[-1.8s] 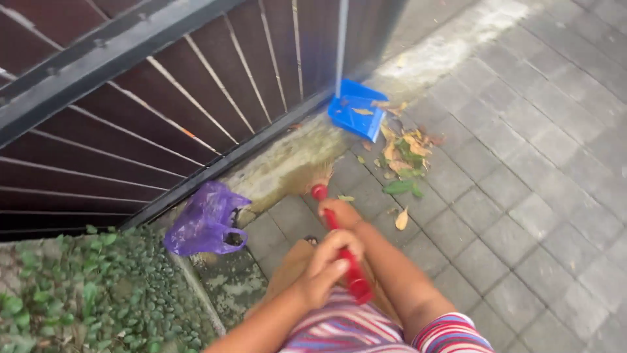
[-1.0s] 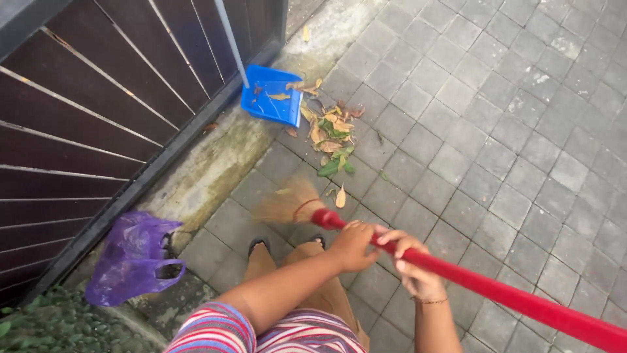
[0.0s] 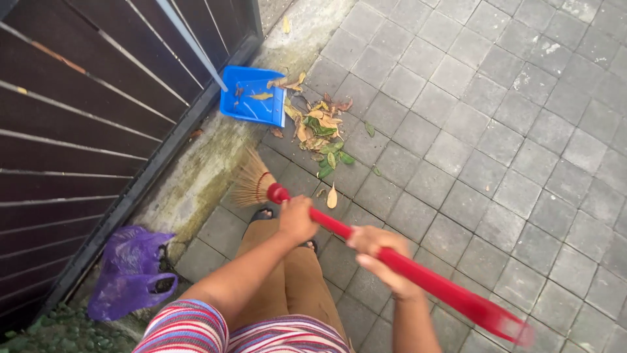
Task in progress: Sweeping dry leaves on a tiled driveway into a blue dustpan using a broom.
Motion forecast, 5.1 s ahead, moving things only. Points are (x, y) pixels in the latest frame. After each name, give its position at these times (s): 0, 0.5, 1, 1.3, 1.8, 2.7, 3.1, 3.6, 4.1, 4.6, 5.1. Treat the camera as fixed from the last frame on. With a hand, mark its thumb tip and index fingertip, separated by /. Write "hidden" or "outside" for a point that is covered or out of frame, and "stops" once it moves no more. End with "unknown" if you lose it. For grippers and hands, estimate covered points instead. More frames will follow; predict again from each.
straw broom with red handle: (281, 196) (335, 148) (374, 215) (336, 150) (377, 160) (399, 123) (375, 119) (391, 91) (367, 65) outside (355, 18)
pile of dry leaves: (320, 130) (325, 80) (329, 82) (320, 69) (307, 66) (327, 60) (343, 76) (353, 53) (337, 14) outside outside
left hand: (313, 222)/(310, 214) (363, 207)/(365, 198) (381, 277)/(377, 272) (345, 209)/(345, 207) (389, 225)/(389, 222) (399, 190)/(402, 187) (370, 174)/(372, 169) (399, 155)/(403, 149) (377, 123)/(376, 120) (414, 72)/(420, 65) (364, 89)/(366, 85)
right hand: (359, 257)/(375, 267) (419, 261)/(412, 272) (396, 331)/(387, 348) (350, 232)/(346, 251) (403, 255)/(385, 260) (414, 240)/(421, 250) (407, 186)/(411, 201) (501, 172)/(499, 192) (436, 82)/(439, 98) outside/(497, 6) outside/(425, 19)

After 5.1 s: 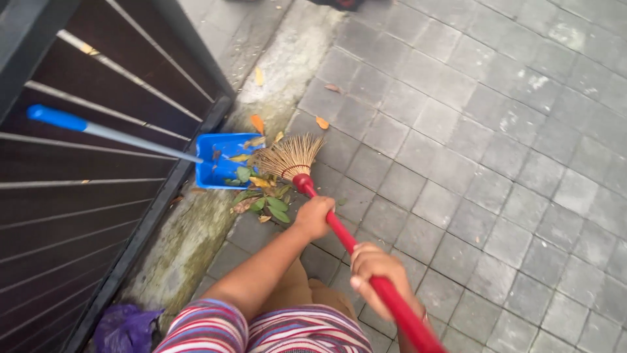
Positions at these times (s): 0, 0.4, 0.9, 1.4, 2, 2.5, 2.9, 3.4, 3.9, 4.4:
straw broom with red handle: (306, 185) (287, 178) (324, 123) (296, 17) (312, 55) (261, 14) (302, 38) (302, 41) (337, 115) (348, 133)
pile of dry leaves: (259, 184) (213, 211) (261, 186) stops
left hand: (330, 218)/(331, 214) (328, 205)/(328, 203) (373, 147)/(374, 143) (335, 52)/(329, 48) (370, 69)/(366, 76) (310, 37)/(306, 39) (362, 56)/(352, 64) (364, 61)/(361, 66) (411, 142)/(405, 136) (390, 171)/(387, 167)
right hand: (355, 275)/(365, 287) (349, 276)/(367, 286) (482, 156)/(495, 160) (361, 44)/(371, 42) (418, 37)/(429, 40) (323, 34)/(333, 32) (386, 20)/(398, 27) (401, 47)/(414, 51) (486, 148)/(493, 154) (410, 196)/(420, 206)

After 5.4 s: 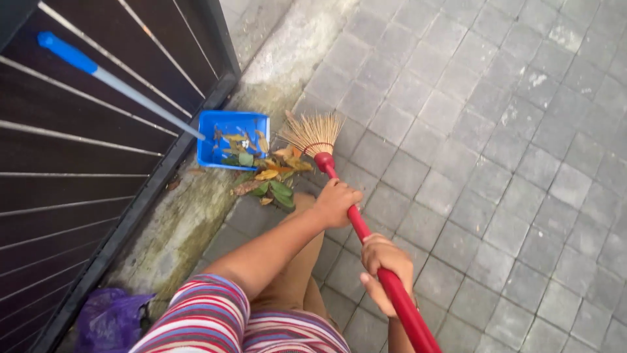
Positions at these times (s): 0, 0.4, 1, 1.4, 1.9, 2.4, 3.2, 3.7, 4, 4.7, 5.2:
straw broom with red handle: (326, 164) (334, 193) (215, 211) (249, 175) (200, 199) (226, 220) (203, 186) (224, 139) (225, 157) (200, 103) (235, 126)
pile of dry leaves: (268, 169) (268, 169) (135, 192) (142, 182) (118, 183) (128, 185) (180, 166) (200, 154) stops
left hand: (358, 208)/(355, 205) (363, 253)/(362, 250) (271, 285)/(272, 281) (290, 233)/(288, 231) (260, 267)/(260, 262) (270, 280)/(268, 276) (257, 230)/(249, 232) (281, 199)/(273, 197) (271, 201)/(262, 201) (269, 161)/(260, 167) (281, 166)/(273, 168)
right hand: (363, 271)/(377, 277) outside outside (188, 319)/(204, 332) outside outside (136, 306)/(164, 320) (179, 280)/(194, 293) (184, 240)/(196, 255) (149, 226)/(176, 238) (223, 198)/(233, 201)

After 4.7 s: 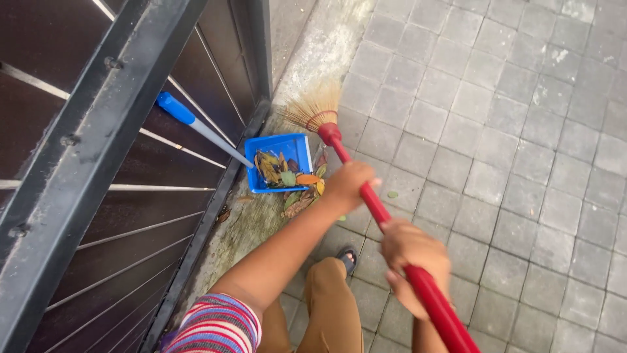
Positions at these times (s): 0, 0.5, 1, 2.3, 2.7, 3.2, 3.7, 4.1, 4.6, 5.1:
straw broom with red handle: (331, 135) (337, 151) (360, 210) (418, 296) (346, 269) (418, 209) (439, 177) (487, 128) (475, 135) (511, 101)
pile of dry leaves: (291, 180) (291, 180) (309, 189) (407, 244) (393, 229) (378, 169) (381, 145) (382, 137) (396, 139) (409, 92)
left hand: (376, 180)/(365, 186) (369, 182)/(360, 185) (408, 265)/(395, 262) (510, 340)/(498, 332) (366, 262)/(361, 262) (468, 217)/(467, 214) (449, 171)/(449, 169) (499, 108)/(500, 106) (468, 105)/(468, 108) (480, 63)/(471, 75)
right hand: (387, 269)/(398, 276) (376, 225)/(387, 227) outside unknown

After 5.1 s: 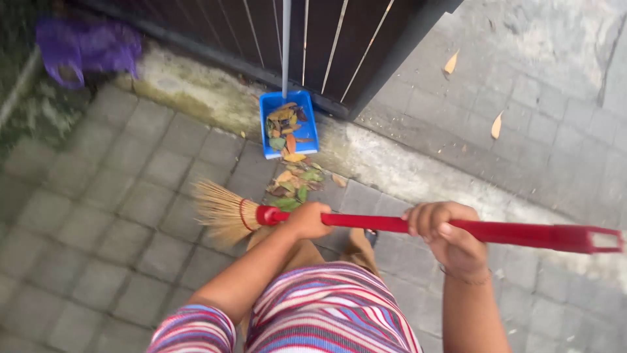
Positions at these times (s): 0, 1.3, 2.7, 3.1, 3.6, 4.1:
straw broom with red handle: (271, 216) (350, 182) (356, 133) (381, 155) (400, 120) (411, 174)
pile of dry leaves: (291, 152) (291, 152) (291, 106) (302, 120) (309, 117) (309, 117)
left hand: (334, 227)/(325, 223) (393, 162)/(389, 170) (420, 123)/(414, 138) (420, 151)/(416, 160) (438, 148)/(437, 151) (449, 208)/(450, 205)
right hand: (441, 229)/(441, 242) (502, 127)/(520, 129) (577, 115)/(597, 108) (563, 207)/(578, 203) (545, 216)/(548, 222) (573, 258)/(572, 265)

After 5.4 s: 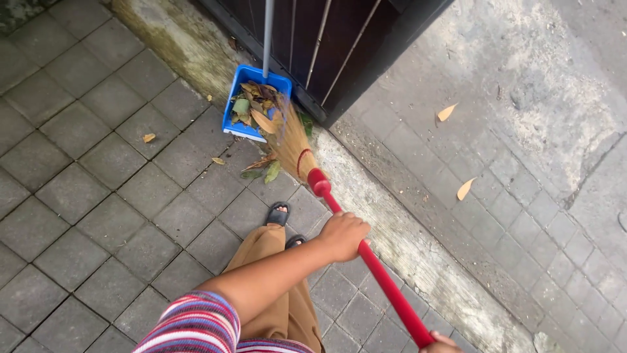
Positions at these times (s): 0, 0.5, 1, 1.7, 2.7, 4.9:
straw broom with red handle: (320, 183) (303, 197) (237, 266) (183, 172) (159, 197) (249, 215)
pile of dry leaves: (257, 109) (247, 111) (247, 111) (209, 111) (162, 78) (246, 31)
left hand: (370, 242)/(362, 237) (348, 242)/(349, 236) (332, 285)/(324, 275) (272, 197)/(263, 191) (211, 248)/(222, 242) outside
right hand: (425, 352)/(423, 347) (416, 345)/outside outside (385, 260)/(404, 277) unknown

